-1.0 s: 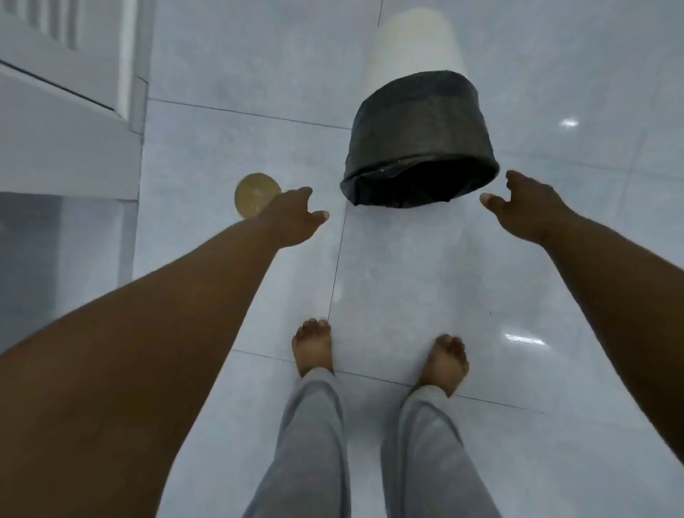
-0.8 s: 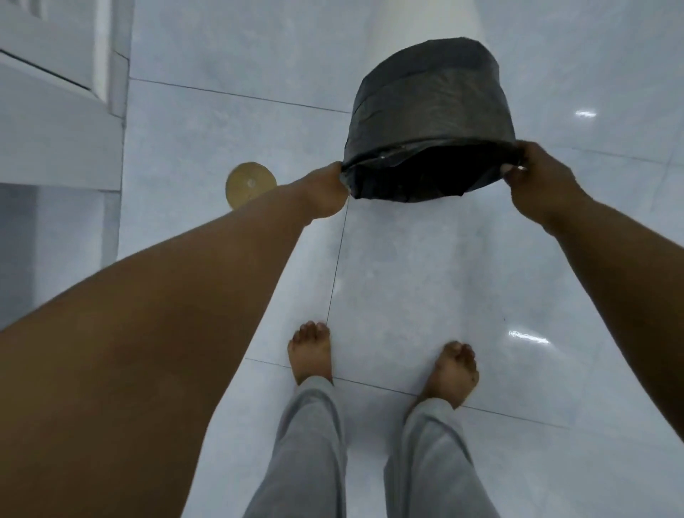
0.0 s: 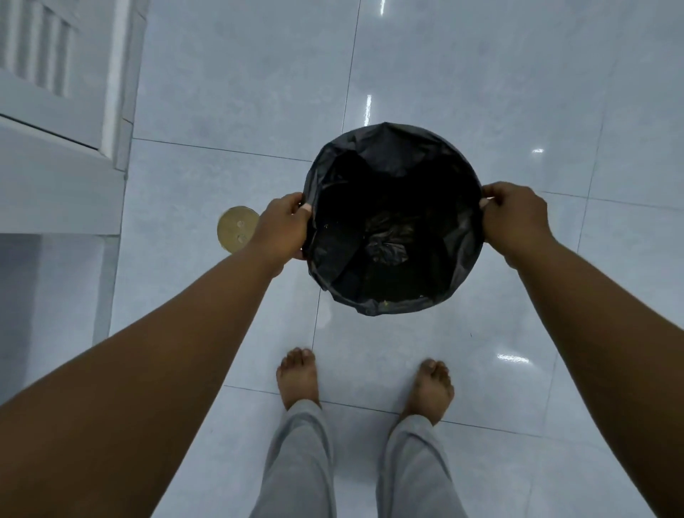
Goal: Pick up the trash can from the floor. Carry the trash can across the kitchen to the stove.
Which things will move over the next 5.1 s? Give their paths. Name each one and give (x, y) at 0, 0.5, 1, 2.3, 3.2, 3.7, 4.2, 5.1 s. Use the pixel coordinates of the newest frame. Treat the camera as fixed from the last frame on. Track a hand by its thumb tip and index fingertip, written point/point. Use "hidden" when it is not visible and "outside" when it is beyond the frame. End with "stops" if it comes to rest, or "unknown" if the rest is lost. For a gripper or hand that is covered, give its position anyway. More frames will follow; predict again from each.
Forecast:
white trash can with black liner: (392, 219) (394, 226) (452, 164) hidden hidden hidden hidden hidden
right hand: (490, 202)/(475, 197) (510, 219)/(461, 221) outside/(569, 114) unknown

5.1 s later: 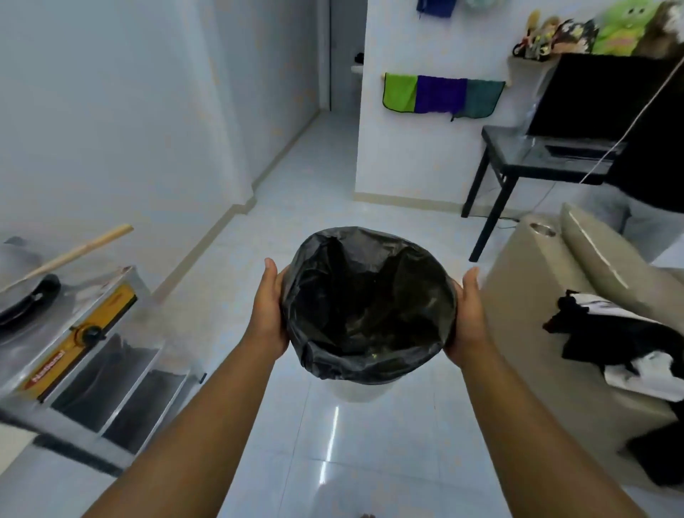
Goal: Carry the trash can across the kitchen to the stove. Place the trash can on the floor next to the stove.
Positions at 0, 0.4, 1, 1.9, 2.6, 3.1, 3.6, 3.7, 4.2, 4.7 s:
white trash can with black liner: (368, 310) (351, 208) (302, 151) (189, 158) (195, 205) (229, 278) (232, 287) (233, 287) (230, 286) (190, 279)
left hand: (271, 260)/(318, 260) (283, 179)/(312, 181) (253, 136)/(269, 139) (143, 163)/(153, 163) (163, 221)/(171, 217) (207, 292)/(214, 293) (209, 301)/(216, 302) (210, 304)/(217, 308) (225, 307)/(236, 300) (182, 297)/(194, 297)
right hand: (470, 267)/(420, 265) (416, 172)/(382, 179) (340, 125)/(322, 134) (203, 132)/(191, 145) (197, 183)/(194, 195) (230, 260)/(228, 268) (234, 267)/(234, 276) (238, 262)/(239, 273) (249, 263)/(248, 282) (217, 260)/(212, 277)

